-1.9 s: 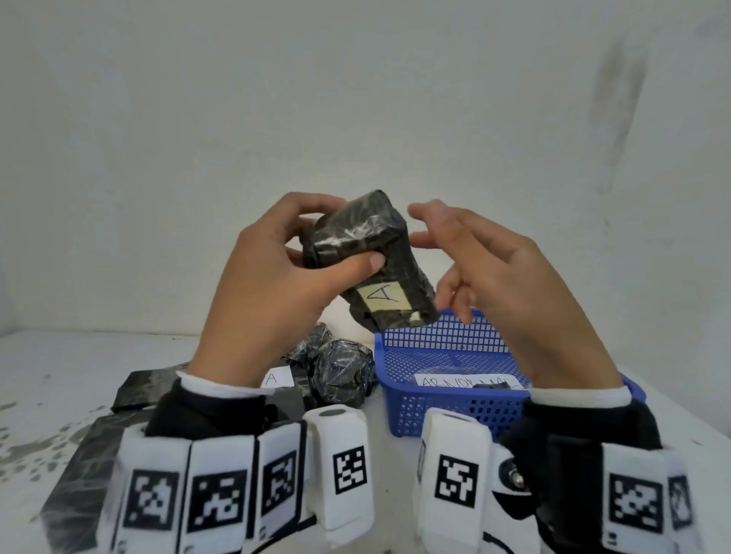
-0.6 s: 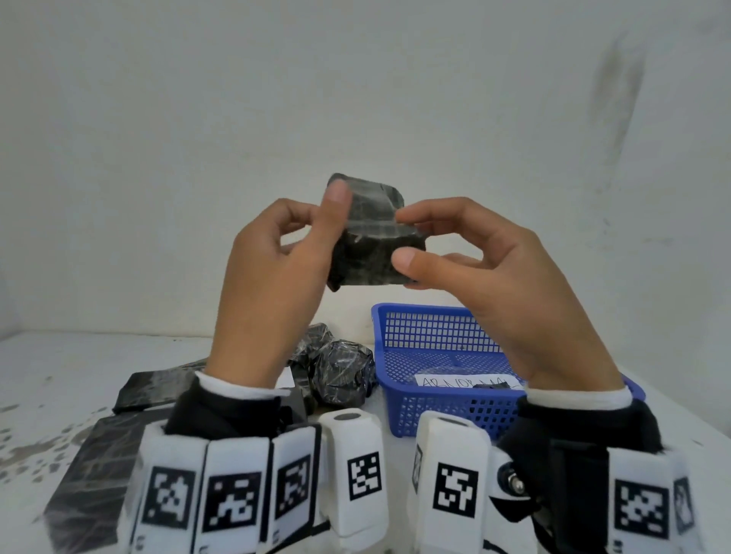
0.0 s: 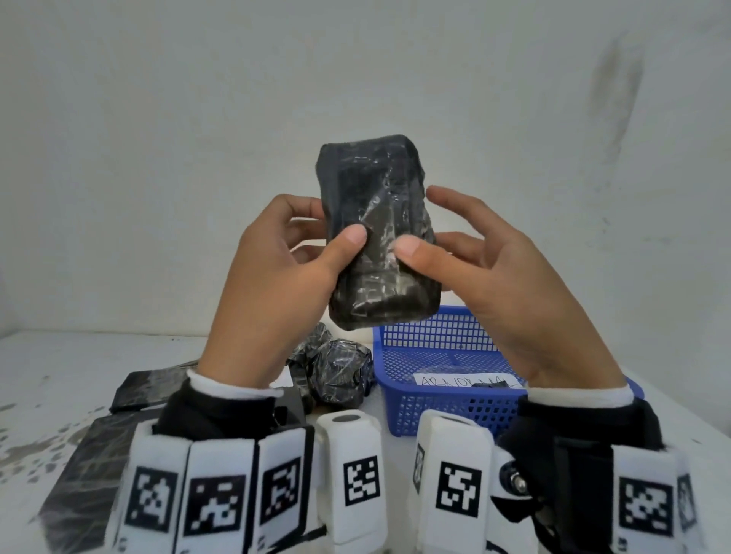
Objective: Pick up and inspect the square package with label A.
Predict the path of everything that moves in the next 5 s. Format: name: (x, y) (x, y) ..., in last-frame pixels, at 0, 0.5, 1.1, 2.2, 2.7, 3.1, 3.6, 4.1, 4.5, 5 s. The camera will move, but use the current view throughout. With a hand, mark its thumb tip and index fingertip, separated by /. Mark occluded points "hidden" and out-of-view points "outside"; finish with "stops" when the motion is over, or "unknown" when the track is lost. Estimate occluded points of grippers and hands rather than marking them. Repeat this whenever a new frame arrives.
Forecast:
small black wrapped package with yellow A label: (378, 232) (389, 261) (389, 266) (374, 241) (387, 254) (385, 281) (390, 261) (385, 269) (383, 232) (374, 226)
left hand: (370, 226)/(347, 217) (397, 226)/(375, 211) (398, 219)/(375, 219) (370, 245)/(322, 205) (377, 237)/(369, 204) (383, 233)/(372, 225) (375, 216)/(374, 218) (365, 199)/(393, 218) (373, 239)/(326, 204) (366, 234)/(327, 179)
right hand: (395, 250)/(417, 186) (398, 239)/(406, 190) (415, 217)/(406, 194) (396, 268)/(390, 193) (395, 256)/(425, 172) (396, 245)/(407, 198) (400, 248)/(402, 188) (387, 250)/(380, 211) (466, 197)/(470, 148) (404, 243)/(432, 173)

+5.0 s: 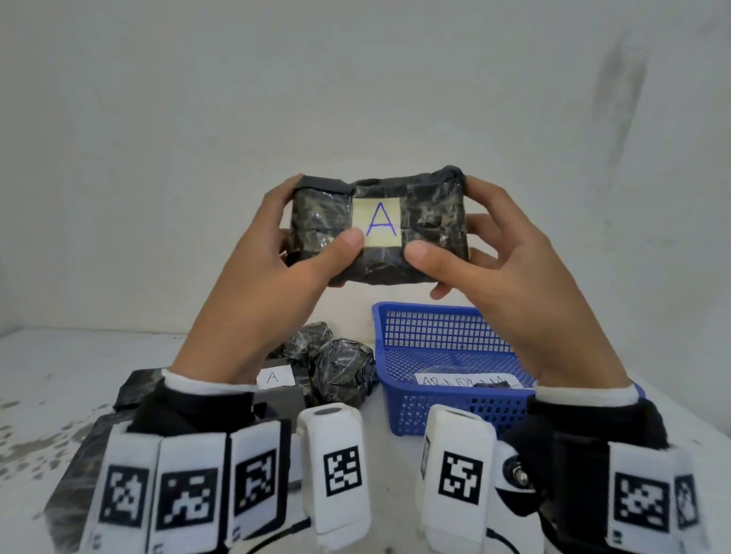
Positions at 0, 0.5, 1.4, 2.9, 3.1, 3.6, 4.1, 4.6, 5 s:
small black wrapped package with yellow A label: (379, 226) (372, 242) (372, 263) (384, 275) (366, 230) (359, 221) (434, 262) (594, 331) (591, 350)
left hand: (372, 234)/(332, 180) (366, 226)/(325, 201) (336, 216)/(331, 219) (381, 252)/(354, 185) (331, 236)/(330, 217) (335, 221)/(306, 172) (386, 248)/(363, 221) (389, 355)/(362, 343) (382, 356)/(384, 349)
right hand: (409, 244)/(437, 173) (401, 238)/(423, 186) (407, 225)/(421, 236) (397, 214)/(400, 186) (409, 252)/(426, 180) (422, 231)/(422, 192) (473, 277)/(482, 253) (558, 352)/(553, 331) (560, 361)/(535, 348)

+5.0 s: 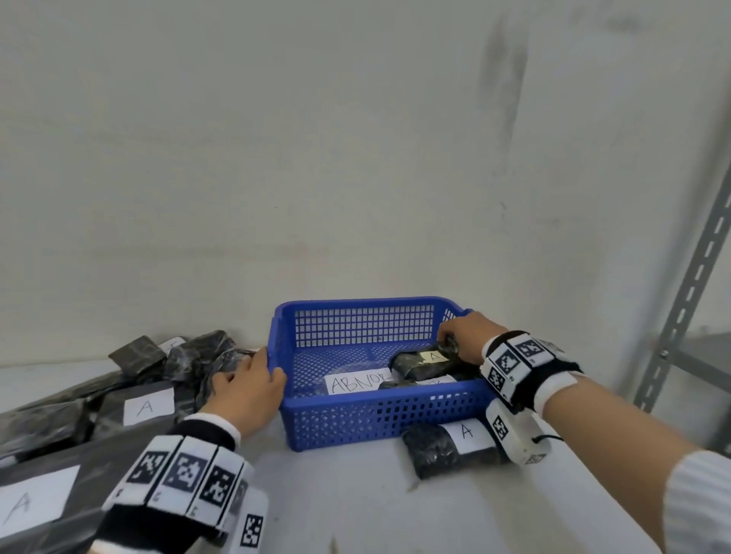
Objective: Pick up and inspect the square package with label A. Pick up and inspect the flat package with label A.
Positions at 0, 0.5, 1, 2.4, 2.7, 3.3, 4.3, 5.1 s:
small black wrapped package with yellow A label: (429, 364) outside stops
large flat black wrapped package with white A label: (46, 497) (46, 497) (46, 497) (176, 187) (189, 169) (176, 180) (161, 221) (143, 239)
left hand: (275, 366)/(281, 356) (279, 363)/(259, 348) (96, 426)/(96, 417) outside outside (110, 240)/outside (166, 304)/outside (163, 340)/outside
right hand: (462, 346)/(441, 334) (457, 344)/(438, 333) (361, 368)/(364, 370) (347, 223)/(363, 173) (359, 220)/(389, 166) (297, 237)/(384, 157) (234, 300)/(382, 142) (219, 314)/(381, 145)

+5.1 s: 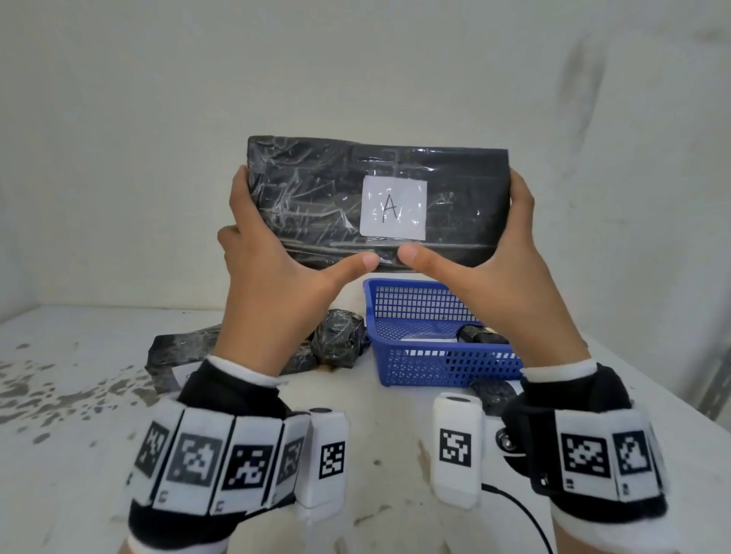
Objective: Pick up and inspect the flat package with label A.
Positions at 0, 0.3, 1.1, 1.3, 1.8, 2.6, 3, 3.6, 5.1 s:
large flat black wrapped package with white A label: (379, 206) (384, 201) (385, 212) (386, 215) (391, 218) (387, 235) (384, 239) (392, 261) (384, 222)
left hand: (380, 259)/(255, 157) (383, 256)/(267, 151) (271, 193)/(268, 172) (283, 193)/(266, 177) (354, 219)/(280, 184) (355, 216)/(283, 184) (296, 197)/(267, 192) (345, 195)/(271, 204) (268, 177)/(265, 171)
right hand: (408, 248)/(497, 157) (434, 229)/(500, 159) (482, 205)/(502, 179) (472, 209)/(502, 180) (432, 224)/(506, 179) (430, 215)/(492, 178) (479, 198)/(495, 190) (482, 184)/(501, 199) (493, 194)/(486, 195)

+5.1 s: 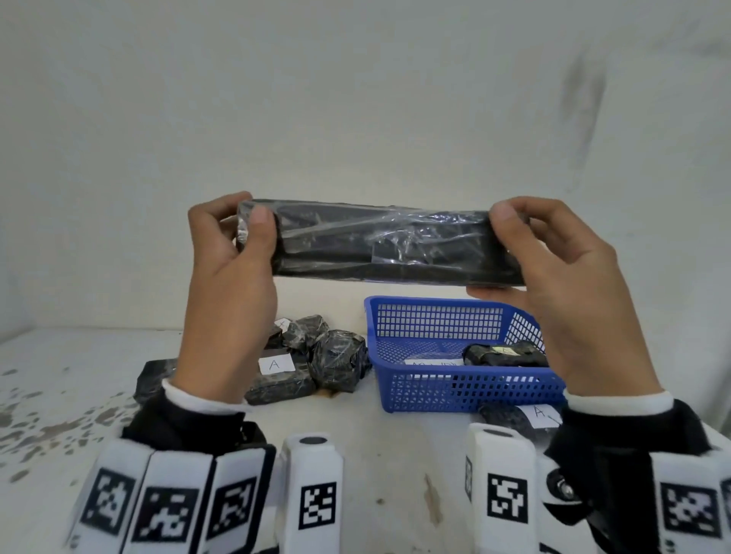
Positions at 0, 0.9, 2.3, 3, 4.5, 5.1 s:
large flat black wrapped package with white A label: (383, 242) (385, 249) (382, 229) (379, 214) (366, 238) (369, 263)
left hand: (257, 197)/(256, 191) (370, 254)/(278, 194) (272, 245)/(300, 213) (309, 216)/(263, 187) (270, 207)/(251, 218) (341, 214)/(246, 211)
right hand: (500, 211)/(491, 212) (419, 252)/(479, 204) (470, 259)/(461, 211) (446, 236)/(470, 185) (468, 209)/(492, 175) (458, 205)/(500, 195)

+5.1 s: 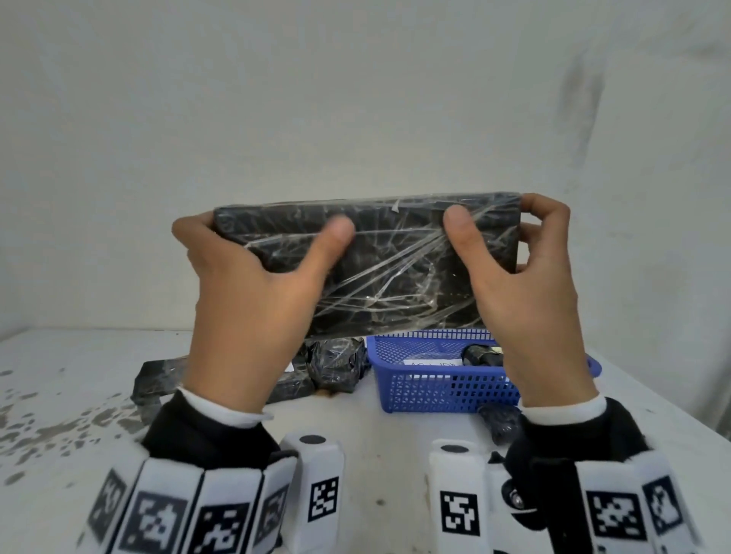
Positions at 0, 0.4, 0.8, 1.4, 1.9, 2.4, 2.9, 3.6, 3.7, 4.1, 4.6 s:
large flat black wrapped package with white A label: (371, 263) (381, 259) (365, 267) (361, 234) (369, 224) (379, 234) (373, 243) (377, 235) (380, 222) (389, 210) (381, 206)
left hand: (343, 213)/(246, 210) (390, 261)/(266, 198) (367, 230)/(235, 207) (338, 235)/(238, 165) (230, 181)/(242, 167) (295, 191)/(263, 177) (374, 244)/(252, 191) (249, 180)/(245, 199) (262, 208)/(271, 217) (284, 247)/(279, 205) (345, 252)/(277, 188)
right hand: (461, 205)/(502, 195) (409, 248)/(505, 177) (384, 256)/(480, 201) (437, 232)/(490, 194) (486, 209)/(490, 178) (470, 209)/(491, 182) (412, 260)/(486, 180) (471, 203)/(508, 177) (468, 197)/(517, 165) (469, 242)/(484, 200) (429, 247)/(489, 184)

